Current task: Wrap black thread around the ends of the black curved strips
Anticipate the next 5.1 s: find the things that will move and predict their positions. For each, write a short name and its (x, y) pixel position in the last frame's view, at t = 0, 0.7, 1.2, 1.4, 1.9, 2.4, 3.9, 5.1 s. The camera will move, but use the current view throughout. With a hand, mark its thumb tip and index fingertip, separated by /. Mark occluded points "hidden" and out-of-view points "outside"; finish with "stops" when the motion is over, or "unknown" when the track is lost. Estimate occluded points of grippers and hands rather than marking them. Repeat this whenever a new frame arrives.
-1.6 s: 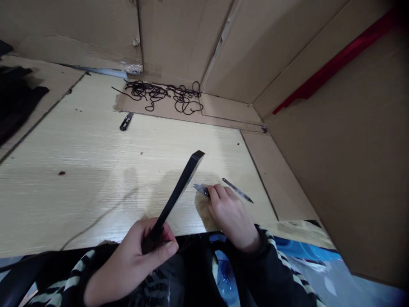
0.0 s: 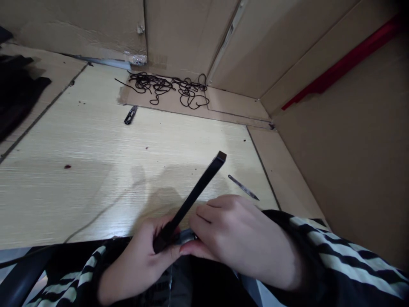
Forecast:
black curved strip: (188, 204) (193, 208) (199, 210) (178, 198) (182, 199) (186, 200) (178, 196) (160, 176)
silver and black thread snips: (189, 236) (189, 236) (192, 235) (206, 221) (188, 227) (184, 229) (185, 221) (206, 196)
black wrapping thread: hidden hidden hidden hidden hidden hidden (172, 219) (162, 226)
left hand: (189, 241)/(192, 235) (196, 241)/(200, 228) (190, 239)/(189, 242) (180, 230)/(172, 239) (182, 234)/(173, 237) (190, 233)/(190, 233) (181, 230)/(173, 234) (172, 207)/(171, 208)
right hand: (174, 258)/(197, 233) (174, 259)/(192, 236) (187, 245)/(203, 232) (194, 231)/(219, 226) (176, 240)/(195, 226) (169, 247)/(184, 227) (171, 238)/(187, 222) (179, 224)/(176, 212)

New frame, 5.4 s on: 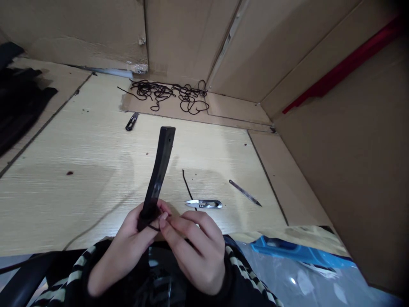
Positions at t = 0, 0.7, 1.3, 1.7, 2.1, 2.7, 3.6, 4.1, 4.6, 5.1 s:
black curved strip: (156, 182) (161, 190) (170, 198) (169, 197) (167, 203) (193, 219) (200, 216) (194, 201) (196, 201) (182, 204)
black wrapping thread: (155, 229) (171, 234) (175, 221) (177, 226) (174, 223) (171, 219) (167, 220) (162, 221) (162, 226) (174, 233)
left hand: (167, 214)/(164, 211) (149, 223)/(157, 218) (160, 224)/(163, 239) (164, 223)/(159, 226) (149, 219)/(162, 215) (161, 233)/(164, 219) (178, 230)/(177, 230) (171, 228)/(171, 232) (172, 229)/(172, 227) (170, 227)/(171, 218)
right hand: (167, 225)/(157, 227) (192, 238)/(185, 243) (190, 218)/(186, 222) (192, 224)/(188, 228) (187, 220)/(184, 226) (171, 216)/(167, 225) (223, 190)/(223, 187) (165, 230)/(167, 214) (169, 226)/(164, 224) (184, 236)/(175, 239)

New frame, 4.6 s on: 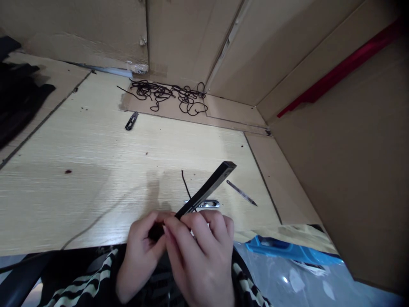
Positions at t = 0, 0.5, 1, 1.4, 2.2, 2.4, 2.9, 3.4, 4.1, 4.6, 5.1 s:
black curved strip: (195, 200) (182, 203) (183, 201) (185, 202) (188, 204) (187, 204) (193, 201) (189, 202) (191, 201) stops
flat pointed metal file: (242, 193) (242, 193) (242, 193) (242, 193) (242, 193) (242, 193) (242, 193) (237, 189) (264, 243) (230, 229) (225, 231)
black wrapping thread: (162, 224) (174, 230) (156, 226) (162, 229) hidden hidden hidden hidden hidden hidden hidden
left hand: (171, 227)/(172, 226) (169, 225)/(170, 216) (168, 229)/(171, 220) (167, 225)/(170, 222) (170, 230)/(171, 221) (161, 227)/(168, 218) (169, 222)/(179, 216) (171, 212)/(174, 218) (174, 212)/(178, 218) stops
right hand: (170, 223)/(166, 222) (184, 233)/(176, 237) (164, 224)/(160, 218) (169, 231)/(161, 235) (175, 226)/(174, 230) (173, 223)/(184, 225) (177, 225)/(190, 226) (237, 193)/(237, 186) (247, 232)/(266, 235) (226, 227)/(241, 220) (219, 231)/(229, 226)

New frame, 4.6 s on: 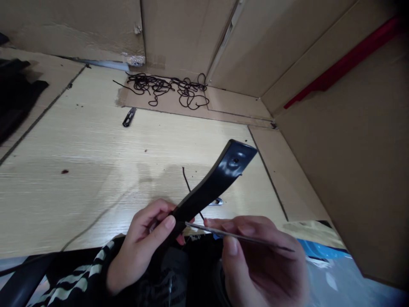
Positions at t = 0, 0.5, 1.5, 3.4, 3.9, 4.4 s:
black curved strip: (195, 203) (195, 203) (196, 202) (191, 194) (195, 193) (191, 191)
flat pointed metal file: (236, 236) (230, 239) hidden (202, 206) (192, 205) (183, 204)
left hand: (175, 212)/(182, 219) (174, 215)/(181, 219) (175, 217)/(179, 217) (168, 209)/(177, 212) (170, 211)/(181, 214) (169, 209)/(177, 211)
right hand: (231, 231)/(249, 227) (223, 236)/(235, 233) unknown

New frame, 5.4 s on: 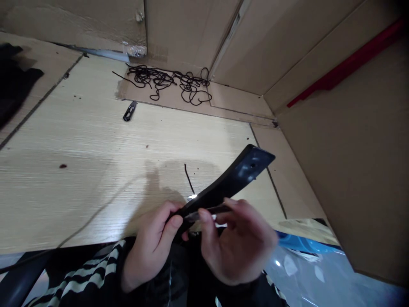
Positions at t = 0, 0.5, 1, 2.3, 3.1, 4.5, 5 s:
black curved strip: (210, 197) (204, 196) (200, 193) (191, 195) (193, 187) (195, 159) (220, 173)
flat pointed metal file: (208, 212) (215, 209) (199, 205) (248, 198) (245, 187) (258, 187) (258, 187)
left hand: (180, 212)/(189, 214) (177, 212)/(183, 217) (177, 208)/(185, 212) (156, 202)/(177, 203) (171, 205)/(181, 196) (177, 185)/(176, 170) (200, 202)/(195, 181)
right hand: (205, 205)/(215, 198) (204, 200)/(217, 201) (189, 202)/(189, 196) (273, 198)/(275, 193) (252, 193)/(265, 189) (158, 269)/(158, 217) unknown

